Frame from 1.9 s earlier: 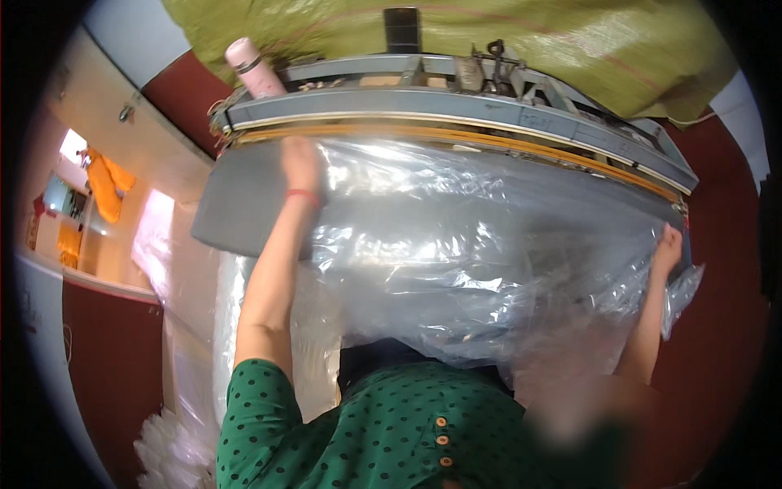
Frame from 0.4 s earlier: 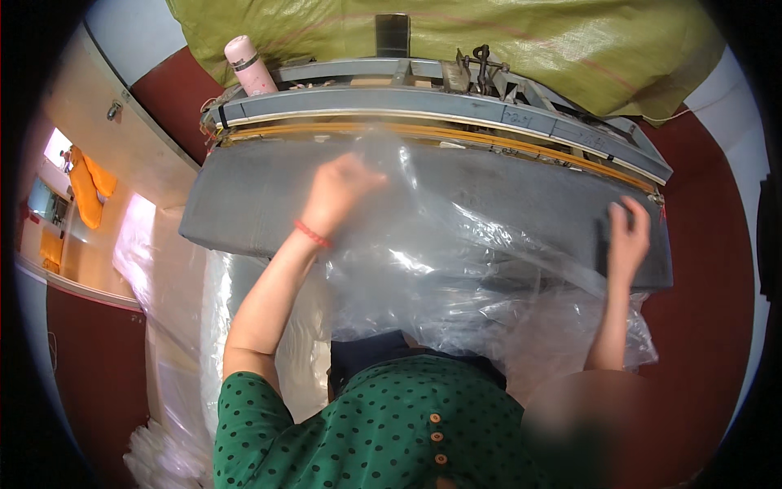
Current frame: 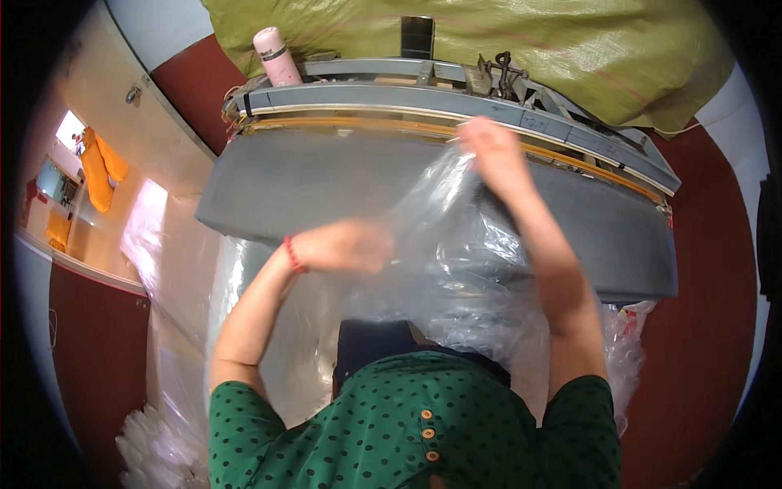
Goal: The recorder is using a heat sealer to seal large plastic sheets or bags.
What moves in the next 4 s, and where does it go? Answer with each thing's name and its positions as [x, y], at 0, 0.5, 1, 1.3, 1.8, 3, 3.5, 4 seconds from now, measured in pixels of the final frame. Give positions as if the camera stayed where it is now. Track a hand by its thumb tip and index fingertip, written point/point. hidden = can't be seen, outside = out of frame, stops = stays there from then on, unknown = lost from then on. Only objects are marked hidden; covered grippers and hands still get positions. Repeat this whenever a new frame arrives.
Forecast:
large clear plastic sheet: [458, 257] [385, 230] [407, 238] [385, 231] stops
large clear plastic sheet: [181, 293] [181, 293] [181, 293] [181, 293] [202, 309] [182, 273] [332, 255] [453, 242]
left hand: [375, 266]/[379, 254] [169, 163]/[161, 164] [235, 163]/[221, 159] [174, 192]/[179, 193] [183, 300]/[184, 302] unknown
right hand: [469, 132]/[463, 138] [646, 214]/[641, 218] [660, 233]/[664, 245] [676, 221]/[679, 228] [607, 132]/[609, 130] outside [504, 198]/[482, 187] [569, 240]/[562, 216]

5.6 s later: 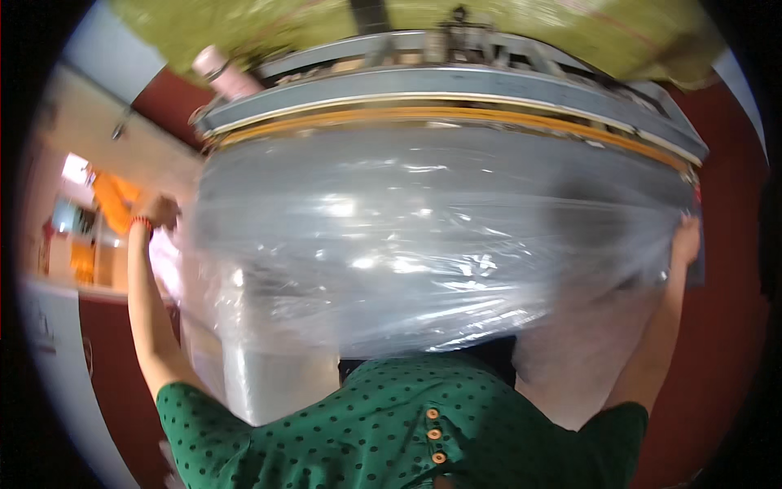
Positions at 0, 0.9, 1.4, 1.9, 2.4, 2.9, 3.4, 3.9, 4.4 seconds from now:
large clear plastic sheet: [422, 257] [410, 241] [449, 232] [445, 223] [409, 227] [374, 248] [408, 257] [406, 261] [435, 225]
left hand: [177, 210]/[184, 204] [298, 159]/[295, 156] [255, 139]/[262, 145] [248, 139]/[251, 149] [245, 149]/[245, 148] [241, 211]/[227, 195] [283, 224]/[266, 200] [258, 198]/[253, 197] [239, 143]/[241, 148]
right hand: [686, 217]/[691, 221] [707, 218]/[705, 216] [701, 190]/[697, 190] [661, 154]/[663, 156] [648, 122]/[654, 120] [585, 169]/[590, 174] [673, 222]/[674, 232] [678, 219]/[677, 225] [651, 148]/[650, 151]

